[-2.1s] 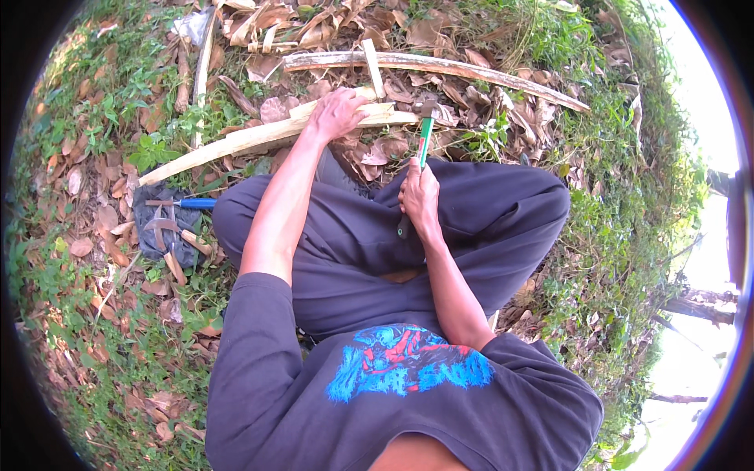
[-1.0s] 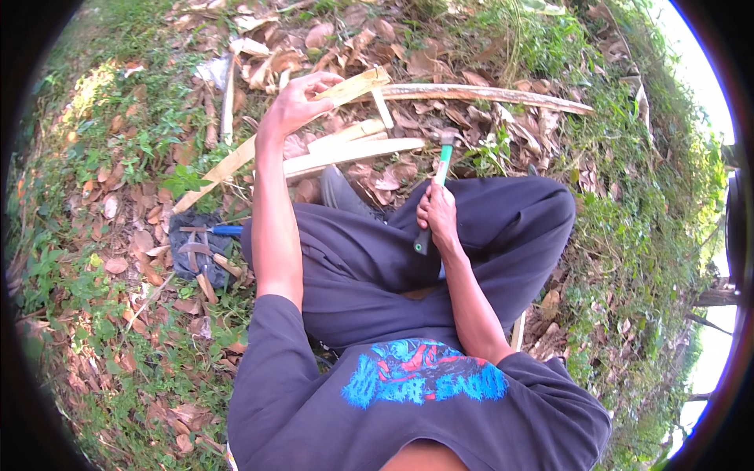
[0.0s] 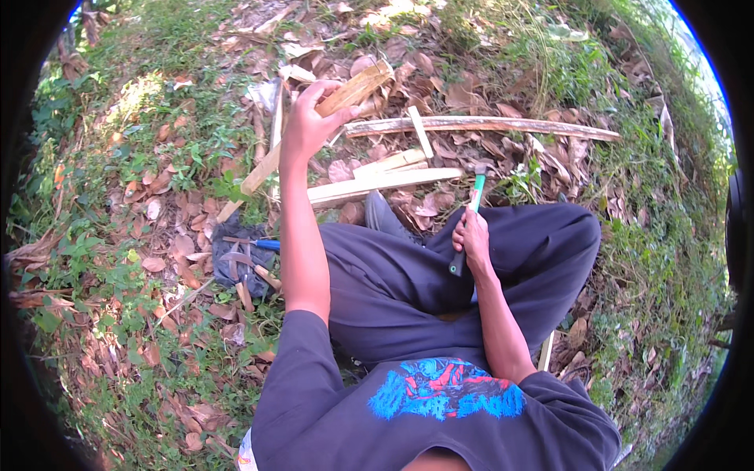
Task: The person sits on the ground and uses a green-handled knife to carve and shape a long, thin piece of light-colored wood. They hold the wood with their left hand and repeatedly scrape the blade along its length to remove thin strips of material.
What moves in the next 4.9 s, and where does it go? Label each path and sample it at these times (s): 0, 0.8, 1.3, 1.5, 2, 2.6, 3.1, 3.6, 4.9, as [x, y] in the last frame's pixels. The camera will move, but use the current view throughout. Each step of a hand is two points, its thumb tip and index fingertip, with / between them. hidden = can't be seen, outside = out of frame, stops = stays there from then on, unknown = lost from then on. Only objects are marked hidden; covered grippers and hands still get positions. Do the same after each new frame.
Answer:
green-handled claw hammer: [472, 212] [469, 214] [468, 214] [466, 214] [468, 211] [477, 212] [473, 178] [466, 184] [453, 187]
long curved pale wood strip: [289, 144] [324, 190] [287, 189] [320, 202] [317, 206] [328, 208] stops
left hand: [358, 113]/[347, 90] [384, 171]/[382, 162] [369, 155]/[366, 145] [379, 168]/[374, 161] [384, 174]/[379, 164] [402, 180]/[396, 164] [397, 176]/[393, 166] [398, 176]/[392, 164] [405, 173]/[400, 162]
right hand: [471, 206]/[465, 221] [467, 205]/[461, 220] [465, 205]/[461, 221] [465, 205]/[460, 220] [468, 202]/[464, 219] [473, 204]/[471, 219] [463, 177]/[466, 188] [455, 184]/[461, 193] [448, 185]/[455, 192]

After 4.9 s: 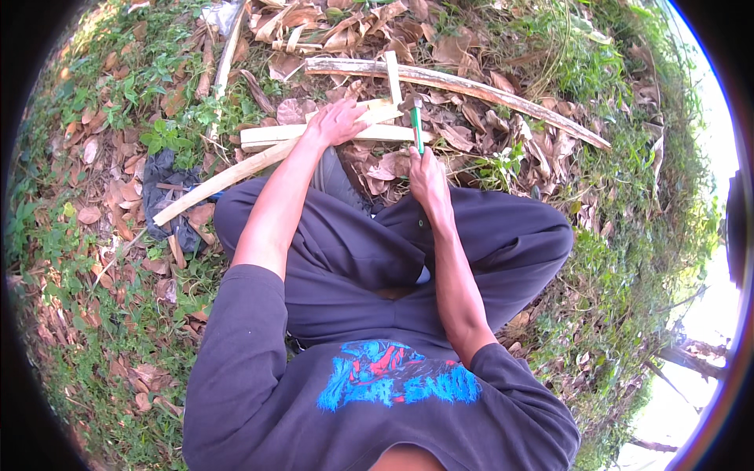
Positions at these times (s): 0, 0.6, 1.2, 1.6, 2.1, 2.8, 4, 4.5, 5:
green-handled claw hammer: [419, 153] [420, 149] [414, 153] [430, 151] [424, 161] [431, 156] [419, 167] [410, 169] [407, 172]
long curved pale wood strip: [273, 154] [271, 150] [275, 145] [278, 142] [278, 147] [277, 148] [282, 146] [277, 138] [267, 141]
left hand: [367, 124]/[363, 110] [365, 123]/[361, 109] [364, 124]/[362, 111] [365, 122]/[363, 110] [364, 124]/[363, 110] [364, 123]/[362, 109] [361, 122]/[357, 111] [335, 120]/[336, 103] [330, 124]/[331, 105]
right hand: [414, 150]/[420, 158] [413, 147]/[420, 156] [408, 147]/[413, 157] [415, 148]/[418, 161] [412, 154]/[414, 167] [419, 149]/[421, 162] [411, 162]/[408, 171] [404, 161]/[400, 174] [403, 163]/[400, 176]

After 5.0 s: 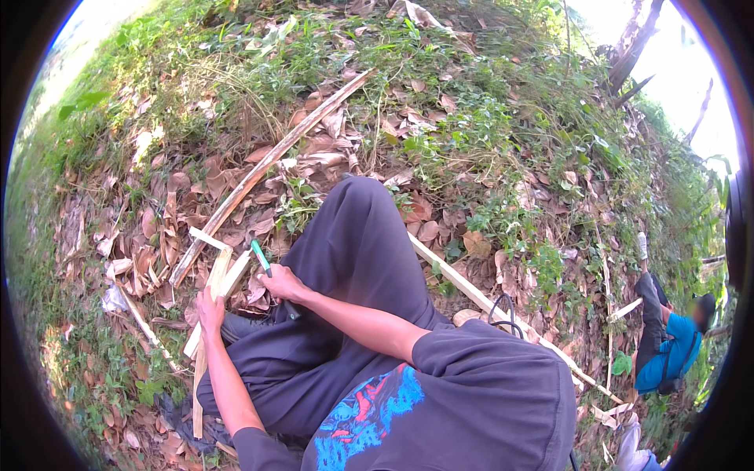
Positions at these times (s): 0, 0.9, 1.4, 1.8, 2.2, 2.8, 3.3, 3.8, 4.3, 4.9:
green-handled claw hammer: [270, 276] [297, 244] [300, 241] [300, 244] [300, 247] [293, 251] [295, 250] [299, 248] [298, 250] [289, 258]
long curved pale wood strip: [203, 341] [191, 339] [190, 339] [189, 342] [202, 339] [196, 336] [197, 340] [186, 363] [214, 364] [217, 357]
medium-length pale wood slat: [217, 304] [214, 277] [211, 275] [221, 281] [226, 280] stops
left hand: [219, 297]/[208, 286] [204, 300]/[196, 277] [198, 289]/[192, 272] [207, 299]/[187, 281] [231, 300]/[204, 280] [220, 293]/[205, 279] [210, 288]/[195, 279] [198, 293]/[190, 296] [211, 307]/[207, 307] [214, 289]/[210, 299]
right hand: [261, 274]/[271, 282] [281, 251]/[293, 254] [287, 242]/[301, 249] [288, 245]/[300, 250] [286, 248]/[299, 252] [281, 254]/[293, 257] [281, 253]/[294, 256] [284, 250]/[296, 254] [284, 250]/[296, 254] [277, 262]/[292, 265]

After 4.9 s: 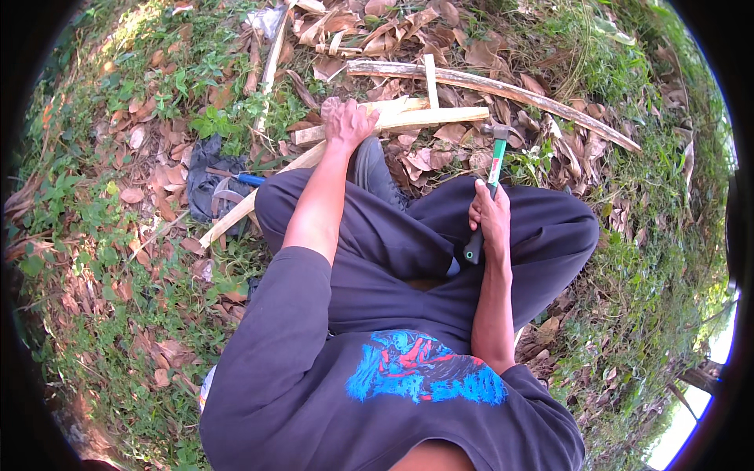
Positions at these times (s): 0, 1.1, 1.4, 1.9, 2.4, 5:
green-handled claw hammer: [490, 188] [442, 134] [447, 148] [443, 140] [459, 120] [480, 161]
right hand: [478, 179]/[484, 195] [434, 132]/[444, 140] [443, 153]/[447, 164] [439, 147]/[450, 156] [447, 129]/[456, 138] [465, 160]/[467, 171]

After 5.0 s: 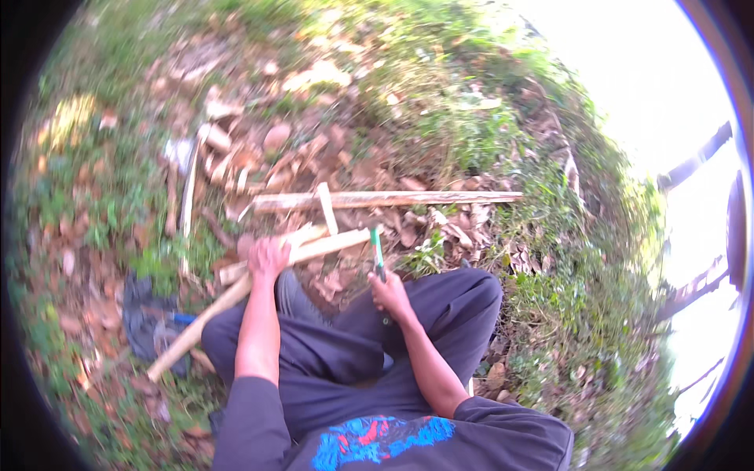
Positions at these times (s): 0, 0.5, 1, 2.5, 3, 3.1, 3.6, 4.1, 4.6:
green-handled claw hammer: [381, 268] [372, 268] [372, 269] [375, 269] [374, 267] [375, 265] [338, 247] [342, 252] [354, 242]
right hand: [368, 272]/[372, 280] [362, 271]/[365, 281] [360, 271]/[364, 279] [361, 272]/[369, 282] [366, 267]/[369, 278] [366, 267]/[369, 277] [336, 255]/[343, 262] [342, 256]/[351, 266] [344, 250]/[350, 261]

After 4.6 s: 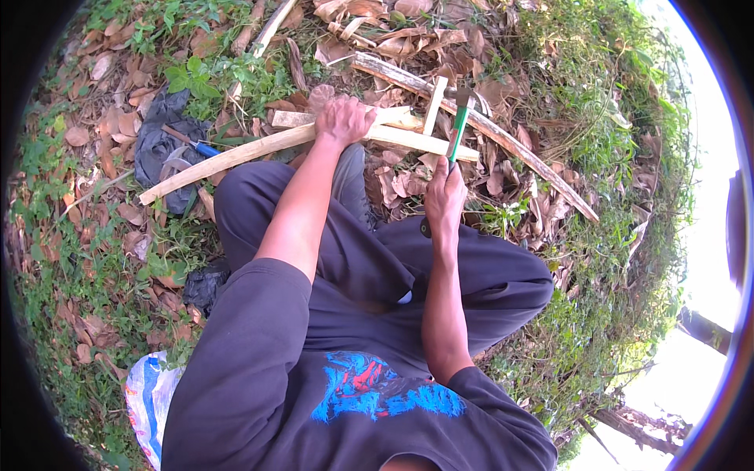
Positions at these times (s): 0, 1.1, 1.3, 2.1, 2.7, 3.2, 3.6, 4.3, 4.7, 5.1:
green-handled claw hammer: [452, 158] [452, 153] [438, 152] [428, 162] [460, 147] [463, 160] [450, 213] [446, 212] [451, 215] [463, 217]
long curved pale wood strip: [276, 142] [277, 140] [277, 141] [280, 140] [279, 134] [283, 127] [277, 125] [271, 101] [292, 90] [290, 108]
left hand: [375, 111]/[357, 116] [371, 113]/[359, 118] [371, 117]/[360, 122] [371, 112]/[359, 116] [369, 111]/[358, 114] [374, 114]/[368, 110] [358, 133]/[364, 111] [337, 88]/[353, 73] [365, 101]/[387, 94] [372, 116]/[377, 104]
right hand: [438, 160]/[434, 174] [437, 151]/[434, 171] [434, 154]/[431, 175] [424, 162]/[427, 177] [447, 141]/[446, 164] [453, 159]/[450, 181] [442, 212]/[436, 233] [440, 211]/[434, 230] [446, 213]/[437, 231] [459, 215]/[446, 230]

